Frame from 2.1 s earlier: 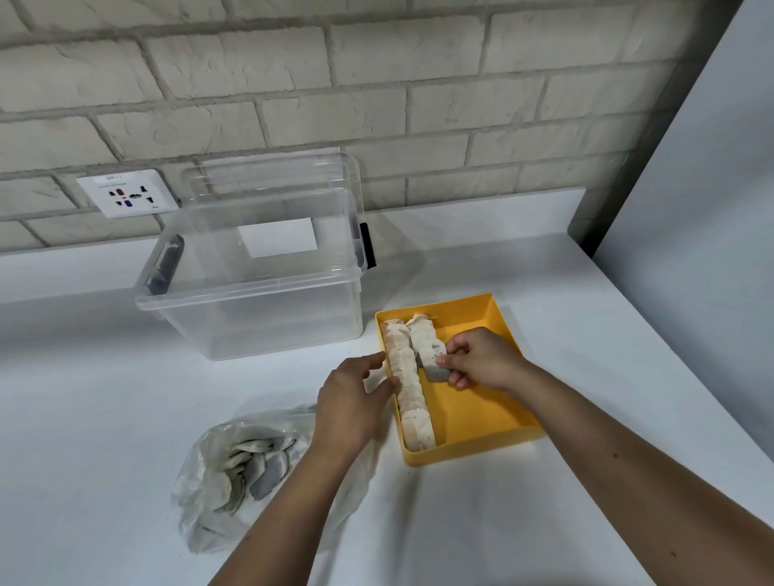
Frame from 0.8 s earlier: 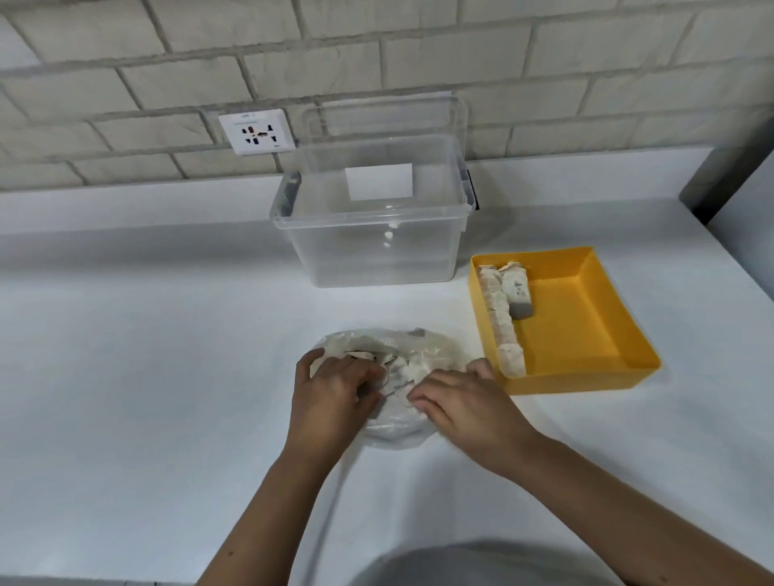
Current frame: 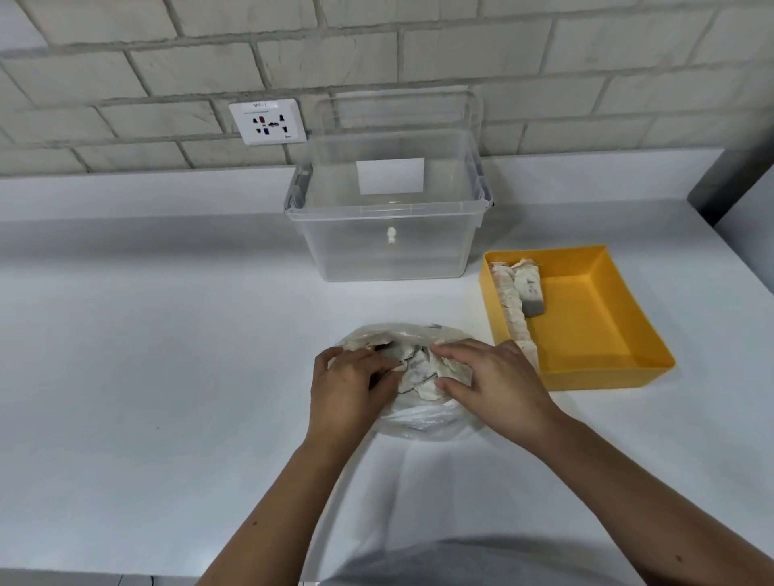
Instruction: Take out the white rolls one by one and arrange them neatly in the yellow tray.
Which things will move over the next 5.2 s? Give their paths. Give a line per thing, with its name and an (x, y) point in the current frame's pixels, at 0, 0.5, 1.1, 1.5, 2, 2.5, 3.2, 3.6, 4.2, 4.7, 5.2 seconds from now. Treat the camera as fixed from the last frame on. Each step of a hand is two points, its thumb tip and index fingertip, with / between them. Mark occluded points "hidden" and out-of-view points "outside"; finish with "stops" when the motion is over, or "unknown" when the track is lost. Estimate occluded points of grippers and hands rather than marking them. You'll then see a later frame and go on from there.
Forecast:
white tea-bag roll: hidden (404, 346) (417, 372) (359, 343) (358, 331) hidden hidden hidden hidden hidden hidden
bunch of white tea-bag rolls: hidden hidden hidden hidden hidden (403, 350) (374, 353) (364, 351) (394, 348) (387, 347) (358, 350)
left hand: (397, 369)/(399, 369) (388, 343)/(403, 335) (415, 381)/(427, 358) (358, 332)/(356, 342) (339, 319)/(353, 320) (380, 336)/(397, 338) (360, 332)/(367, 341) (343, 332)/(354, 337) (372, 334)/(391, 340) (370, 328)/(380, 333) (337, 331)/(348, 343)
right hand: (434, 374)/(428, 343) (413, 367)/(423, 368) (426, 351)/(425, 352) (415, 374)/(403, 362) (418, 358)/(417, 354) (414, 340)/(420, 344) (410, 378)/(402, 364) (401, 372)/(403, 371) (411, 338)/(410, 341) (418, 331)/(419, 337) (401, 370)/(398, 359)

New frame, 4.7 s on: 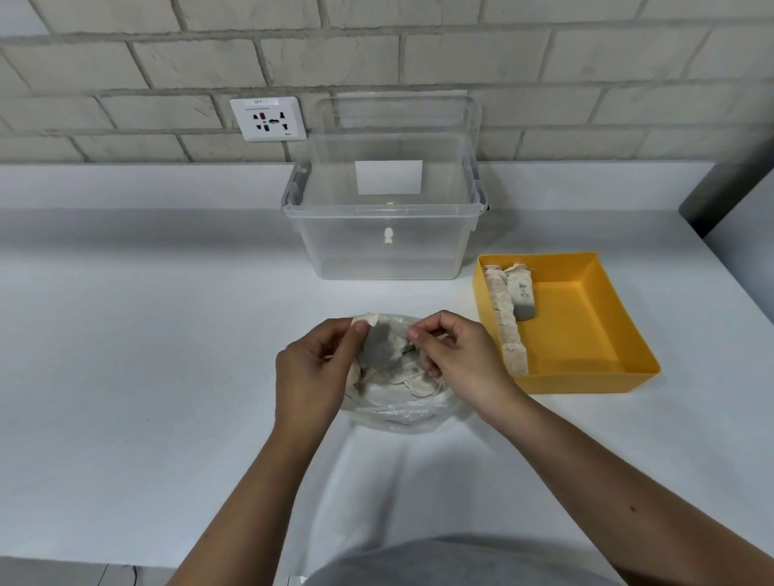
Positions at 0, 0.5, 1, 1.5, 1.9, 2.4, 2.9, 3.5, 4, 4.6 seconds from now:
white tea-bag roll: hidden hidden hidden hidden hidden (424, 333) (493, 349) (549, 315) (524, 306) (537, 295)
bunch of white tea-bag rolls: (379, 344) (350, 347) (384, 356) (362, 347) (357, 350) (367, 341) (454, 350) (503, 331) (491, 327) (501, 333)
left hand: (362, 325)/(372, 330) (330, 327)/(340, 340) (367, 329)/(375, 345) (349, 327)/(357, 336) (336, 328)/(344, 334) (349, 320)/(356, 330) (441, 326)/(448, 336) (491, 311)/(496, 324) (476, 307)/(485, 316) (497, 306)/(505, 316)
right hand: (410, 330)/(411, 336) (392, 369)/(390, 358) (402, 339)/(398, 341) (411, 322)/(407, 326) (401, 349)/(383, 333) (436, 330)/(439, 337) (478, 330)/(476, 336) (549, 302)/(548, 298) (528, 293)/(531, 292) (515, 315)/(523, 313)

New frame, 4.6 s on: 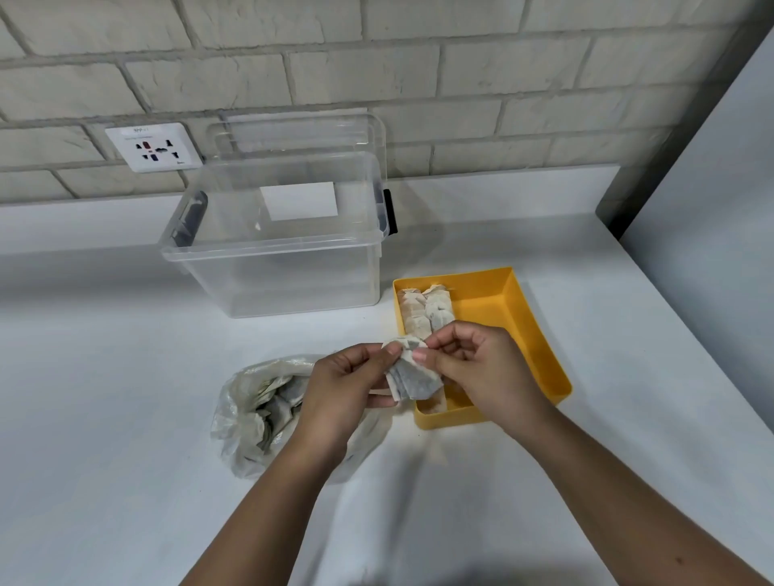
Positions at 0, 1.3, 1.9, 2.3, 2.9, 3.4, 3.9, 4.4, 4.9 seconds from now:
white tea-bag roll: (415, 370) (460, 353) (444, 340) hidden hidden hidden hidden hidden hidden
white tea-bag roll: hidden (395, 373) (396, 372) (416, 367) (450, 350) (447, 345) (449, 355) hidden hidden
white tea-bag roll: hidden hidden hidden hidden (396, 377) (398, 372) (463, 324) (445, 352) (449, 358)
left hand: (396, 345)/(406, 354) (380, 357)/(389, 360) (382, 357)/(389, 361) (398, 354)/(405, 355) (382, 358)/(392, 361) (387, 356)/(391, 359) (385, 352)/(396, 354) (388, 364)/(396, 367) (392, 358)/(396, 359)
right hand: (414, 353)/(423, 349) (459, 335)/(462, 337) (446, 327)/(460, 318) (422, 351)/(433, 352) (450, 339)/(459, 340) (443, 320)/(454, 316) (470, 321)/(476, 319) (450, 344)/(457, 345) (447, 335)/(449, 328)

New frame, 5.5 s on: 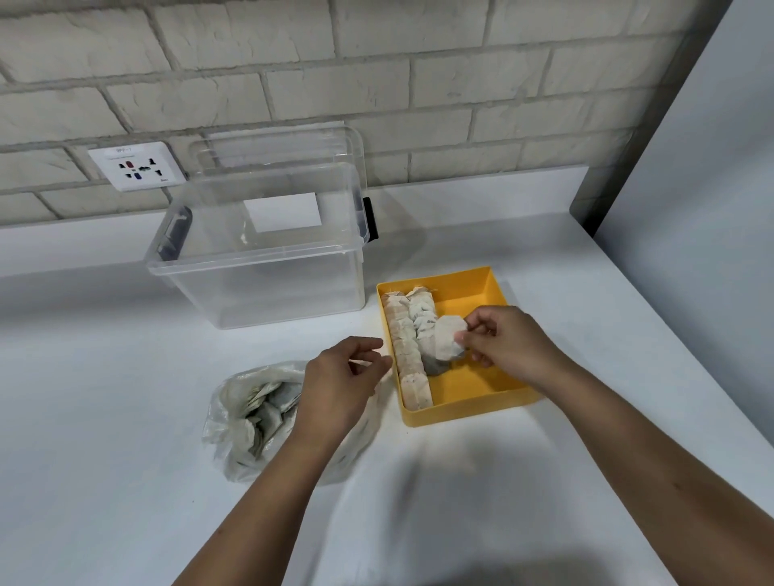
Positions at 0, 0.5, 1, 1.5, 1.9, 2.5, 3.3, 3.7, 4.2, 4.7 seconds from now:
white tea-bag roll: (449, 338) (435, 360) stops
bunch of white tea-bag rolls: hidden hidden hidden hidden hidden (311, 419) (252, 419) (249, 420) (274, 433) (255, 414)
left hand: (385, 354)/(383, 342) (392, 362)/(385, 346) (355, 348)/(360, 336) (296, 417)/(305, 406) (312, 455)/(295, 386) (297, 436)/(296, 396) (243, 409)/(246, 427) (238, 412)/(246, 418) (258, 419)/(274, 426) (248, 405)/(251, 417)
right hand: (456, 334)/(464, 336) (437, 353)/(445, 350) (442, 343)/(452, 330) (320, 425)/(308, 425) (327, 434)/(319, 393) (313, 399)/(321, 398) (304, 435)/(307, 404) (323, 393)/(325, 400) (293, 419)/(290, 427) (328, 403)/(328, 408)

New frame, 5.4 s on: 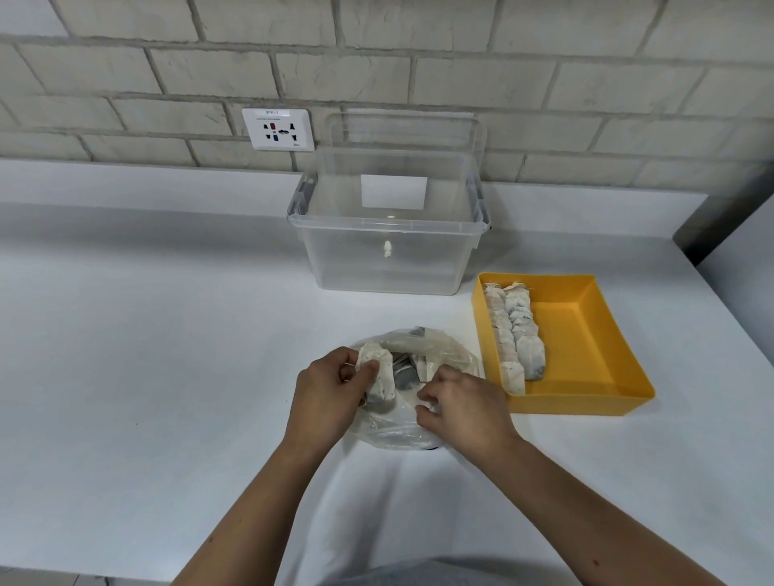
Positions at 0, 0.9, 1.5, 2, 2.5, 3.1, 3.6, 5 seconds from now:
bunch of white tea-bag rolls: (377, 375) (388, 376) (393, 385) (372, 379) (372, 381) (386, 384) (386, 379) (401, 365)
left hand: (372, 362)/(371, 373) (388, 366)/(386, 382) (387, 378)/(390, 383) (364, 372)/(368, 375) (365, 375)/(368, 382) (376, 377)/(381, 385) (378, 370)/(389, 378) (383, 355)/(398, 350)
right hand: (415, 398)/(413, 388) (415, 404)/(401, 400) (402, 366)/(409, 364) (422, 376)/(422, 351) (431, 370)/(430, 368) (432, 366)/(427, 363) (403, 394)/(401, 392) (410, 347)/(413, 344)

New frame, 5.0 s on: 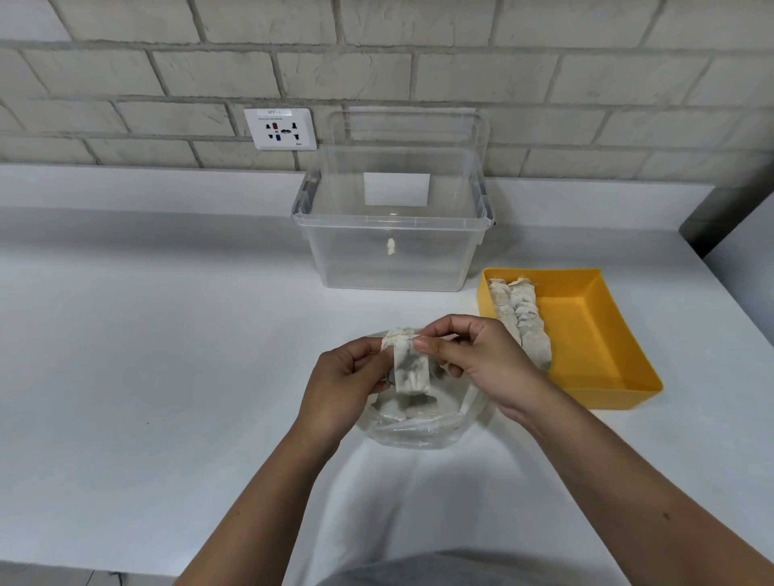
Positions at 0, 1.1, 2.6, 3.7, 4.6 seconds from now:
bunch of white tea-bag rolls: (408, 361) (386, 368) (422, 375) (498, 353) (513, 353)
white tea-bag roll: hidden (410, 415) (449, 372) (539, 360) hidden
left hand: (389, 352)/(405, 346) (379, 346)/(386, 357) (416, 359)/(426, 371) (488, 335)/(496, 345) (503, 344)/(508, 344)
right hand: (416, 344)/(419, 341) (419, 421)/(404, 406) (471, 342)/(440, 369) (538, 356)/(552, 355) (525, 346)/(534, 347)

